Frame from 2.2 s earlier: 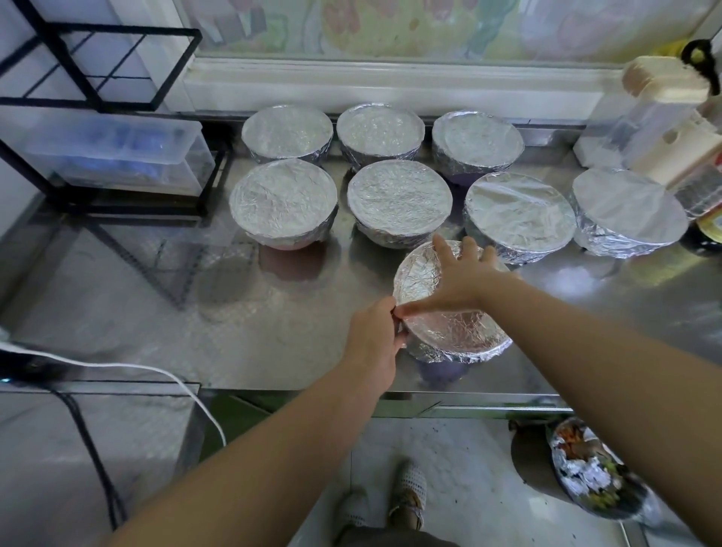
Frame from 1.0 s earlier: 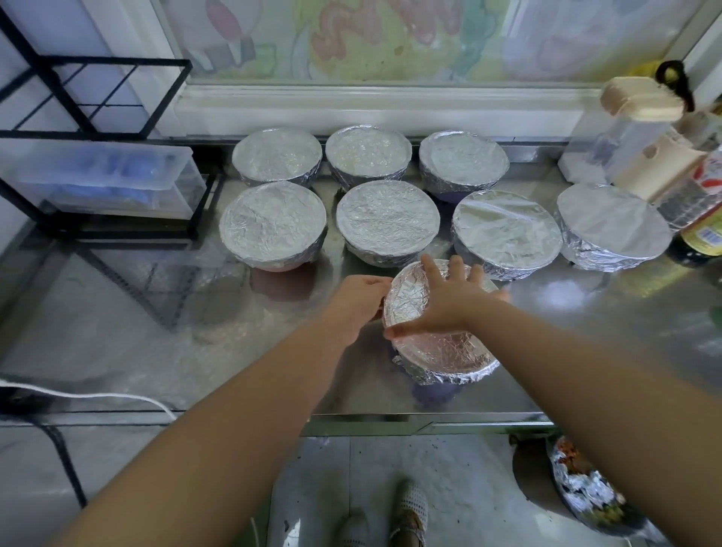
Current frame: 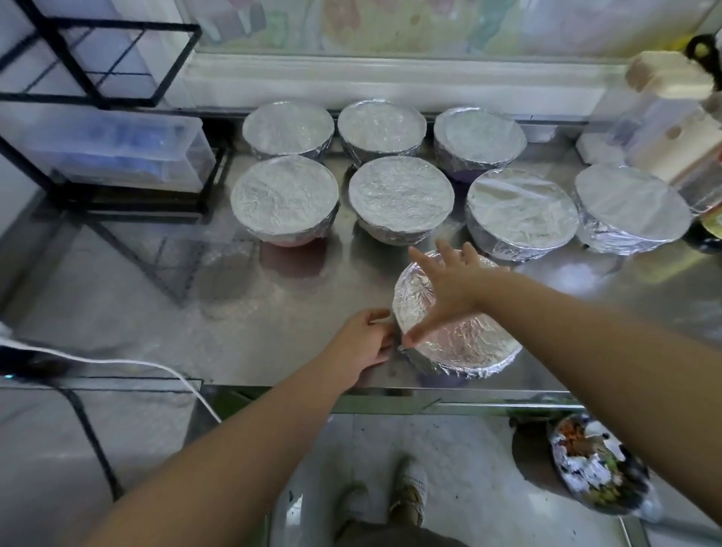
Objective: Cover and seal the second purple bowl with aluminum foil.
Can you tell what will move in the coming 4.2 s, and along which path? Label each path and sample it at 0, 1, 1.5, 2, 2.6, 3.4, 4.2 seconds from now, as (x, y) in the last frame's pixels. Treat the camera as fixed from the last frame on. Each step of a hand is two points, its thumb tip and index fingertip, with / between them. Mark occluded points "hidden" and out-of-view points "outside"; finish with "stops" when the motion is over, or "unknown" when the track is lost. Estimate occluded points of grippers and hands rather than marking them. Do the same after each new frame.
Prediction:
left hand: (395, 330)/(399, 317) (414, 359)/(401, 339) (390, 360)/(400, 347) (411, 359)/(410, 364) (401, 357)/(413, 357) (385, 323)/(408, 332) (391, 299)/(422, 321)
right hand: (406, 349)/(407, 250) (389, 331)/(419, 245) stops

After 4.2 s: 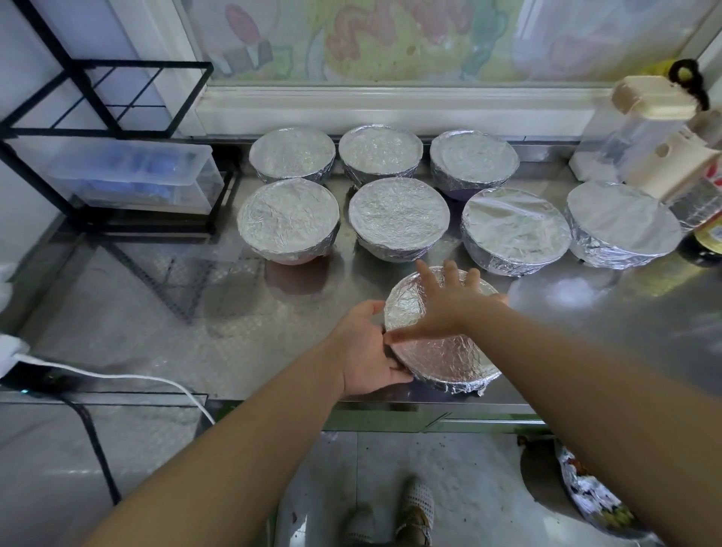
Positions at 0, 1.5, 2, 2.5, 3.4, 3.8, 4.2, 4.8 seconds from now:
foil-covered purple bowl: (444, 330) (447, 332) (445, 335) (444, 342) (452, 350) (459, 340) stops
left hand: (389, 313)/(420, 335) (398, 290)/(411, 286) (379, 334)/(387, 322) (399, 375)/(393, 356) (399, 365)/(416, 348) (399, 330)/(414, 312) (390, 336)/(407, 325) (406, 357)/(400, 349)
right hand: (383, 344)/(418, 262) (383, 343)/(422, 264) (393, 361)/(410, 263) (391, 368)/(413, 270) (383, 346)/(445, 274) (406, 342)/(457, 265) (405, 352)/(446, 270) (403, 368)/(419, 272)

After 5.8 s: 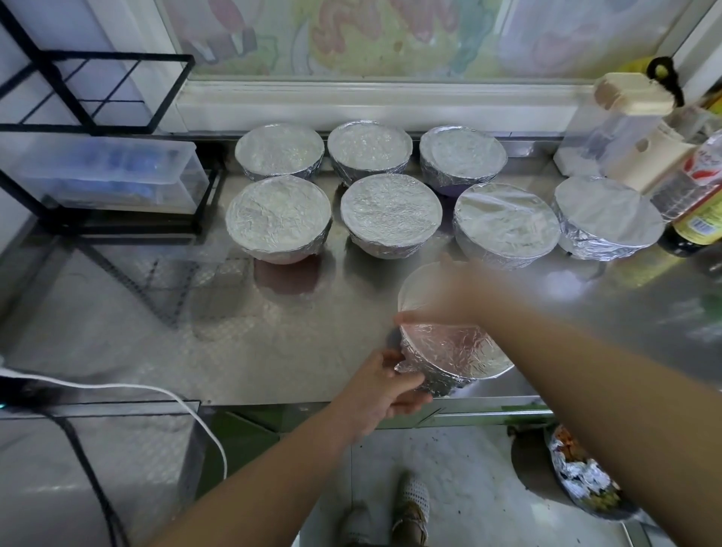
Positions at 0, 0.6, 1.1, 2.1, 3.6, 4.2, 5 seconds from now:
left hand: (424, 382)/(409, 364) (420, 378)/(408, 377) (414, 367)/(417, 360) (412, 349)/(414, 344) (396, 325)/(394, 292) (398, 304)/(414, 292) (400, 296)/(411, 282)
right hand: (393, 320)/(441, 257) (394, 319)/(441, 255) (396, 322)/(441, 255) (393, 323)/(445, 257) (425, 271)/(431, 264) (427, 269)/(426, 282) (421, 271)/(414, 277)

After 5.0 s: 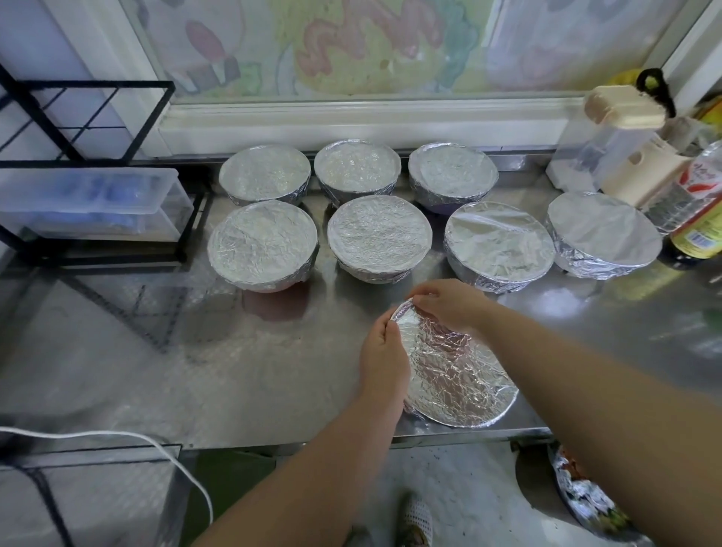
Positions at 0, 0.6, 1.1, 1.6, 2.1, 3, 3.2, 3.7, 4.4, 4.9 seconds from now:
foil-covered purple bowl: (453, 363) (455, 346) (451, 341) stops
left hand: (390, 325)/(402, 309) (391, 308)/(400, 296) (369, 355)/(373, 351) (399, 360)/(409, 353) (388, 328)/(397, 332) (380, 326)/(392, 322) (387, 336)/(411, 325) (399, 290)/(412, 317) (428, 278)/(428, 307) (390, 344)/(403, 345)
right hand: (412, 296)/(406, 303) (406, 352)/(409, 275) (403, 377)/(411, 276) (401, 377)/(410, 277) (399, 378)/(411, 277) (386, 358)/(417, 272) (386, 360)/(417, 274) (388, 361)/(418, 276) (381, 347)/(431, 273) (388, 347)/(422, 270)

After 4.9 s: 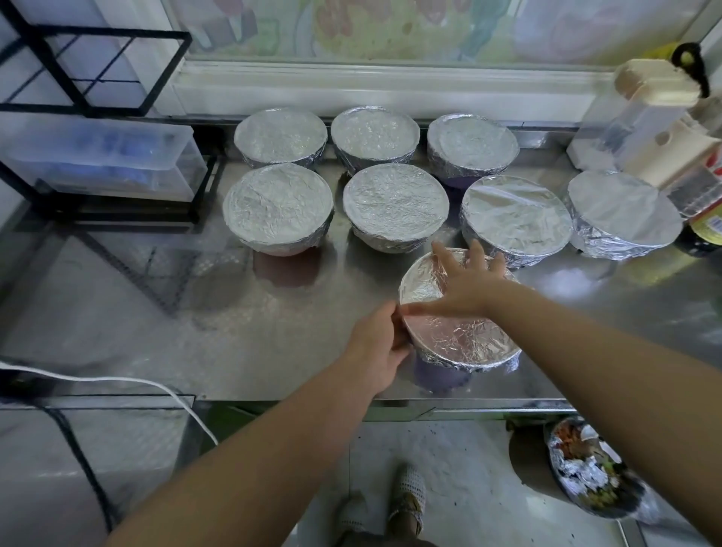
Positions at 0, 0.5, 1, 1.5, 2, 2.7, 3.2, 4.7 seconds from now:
foil-covered purple bowl: (459, 312) (459, 312) (456, 314) (460, 314) (457, 321) (452, 311) (450, 306) (445, 296)
left hand: (401, 311)/(414, 313) (389, 290)/(424, 298) (395, 286)/(425, 292) (408, 275)/(415, 266) (409, 266)/(426, 264) (420, 274)/(415, 253) (435, 365)/(426, 361) (432, 347)/(429, 343)
right hand: (399, 313)/(436, 241) (398, 309)/(434, 243) (396, 306)/(438, 244) (435, 271)/(460, 244) (438, 255)/(437, 268) (458, 258)/(458, 244) (443, 372)/(450, 367) (448, 347)/(455, 347)

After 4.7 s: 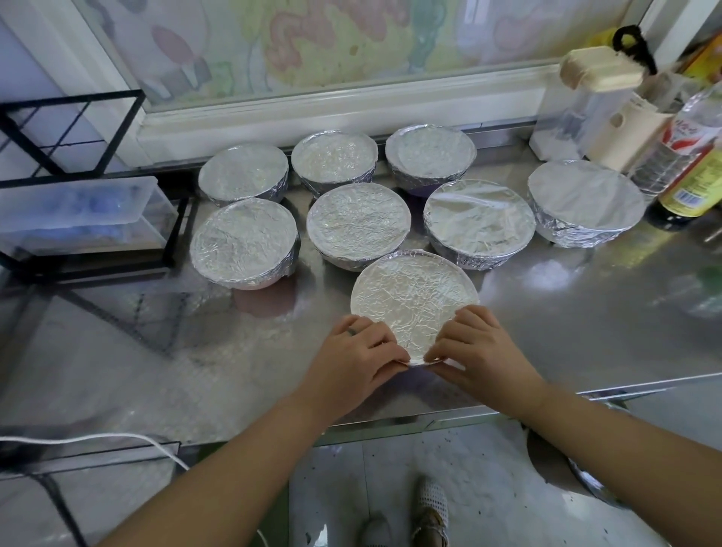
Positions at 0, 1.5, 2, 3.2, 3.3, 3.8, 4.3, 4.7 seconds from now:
foil-covered purple bowl: (414, 309) (423, 309) (422, 308) (428, 309) (428, 309) (428, 307) (428, 305) (433, 310)
left hand: (406, 363)/(404, 359) (394, 351)/(391, 353) (397, 357)/(391, 356) (375, 335)/(375, 333) (376, 336)/(376, 333) (384, 345)/(382, 342) (377, 307)/(367, 299) (373, 318)/(373, 302)
right hand: (423, 360)/(431, 359) (402, 352)/(414, 361) (407, 355)/(416, 360) (455, 357)/(467, 358) (455, 358)/(468, 357) (462, 352)/(472, 350) (469, 332)/(478, 325) (480, 344)/(488, 325)

